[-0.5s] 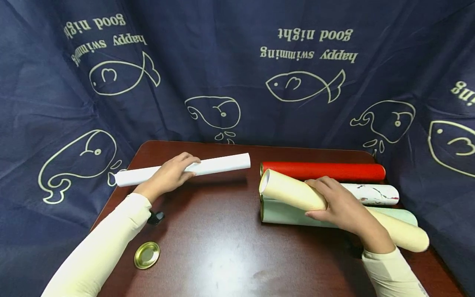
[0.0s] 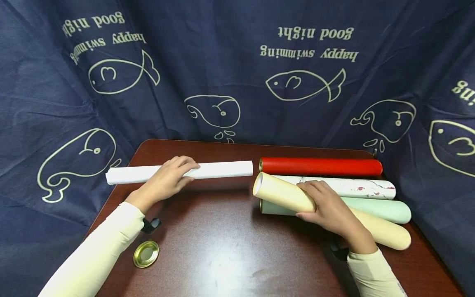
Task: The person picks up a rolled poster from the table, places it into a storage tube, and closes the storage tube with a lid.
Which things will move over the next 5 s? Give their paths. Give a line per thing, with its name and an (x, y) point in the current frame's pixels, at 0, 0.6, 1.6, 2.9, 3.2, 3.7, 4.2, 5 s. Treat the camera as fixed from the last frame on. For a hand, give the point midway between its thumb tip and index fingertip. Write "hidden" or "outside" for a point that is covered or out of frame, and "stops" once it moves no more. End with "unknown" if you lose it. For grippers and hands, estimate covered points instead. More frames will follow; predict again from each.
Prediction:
rolled white poster: (180, 172) (179, 182) (198, 194) (213, 196) (212, 196) (219, 202) (225, 207) (220, 204)
pale yellow storage tube: (332, 211) (327, 204) (319, 210) (312, 212) stops
left hand: (200, 173) (198, 184) (220, 199) (224, 201) (204, 196) (213, 201) (234, 206) (216, 203)
right hand: (300, 201) (299, 197) (290, 208) (284, 210) (284, 210) (282, 213) stops

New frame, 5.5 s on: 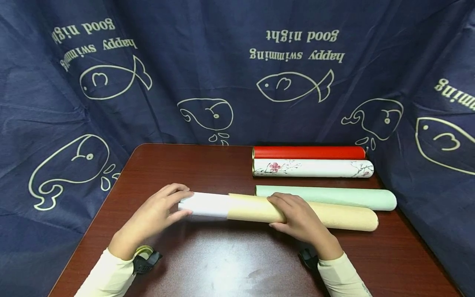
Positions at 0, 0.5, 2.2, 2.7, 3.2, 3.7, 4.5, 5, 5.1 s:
round gold metal lid: (143, 253) (143, 253) (143, 253) (138, 260) (140, 259) (178, 229) (217, 215) stops
left hand: (197, 204) (220, 209) (175, 224) (156, 252) (157, 257) (193, 226) (230, 211) stops

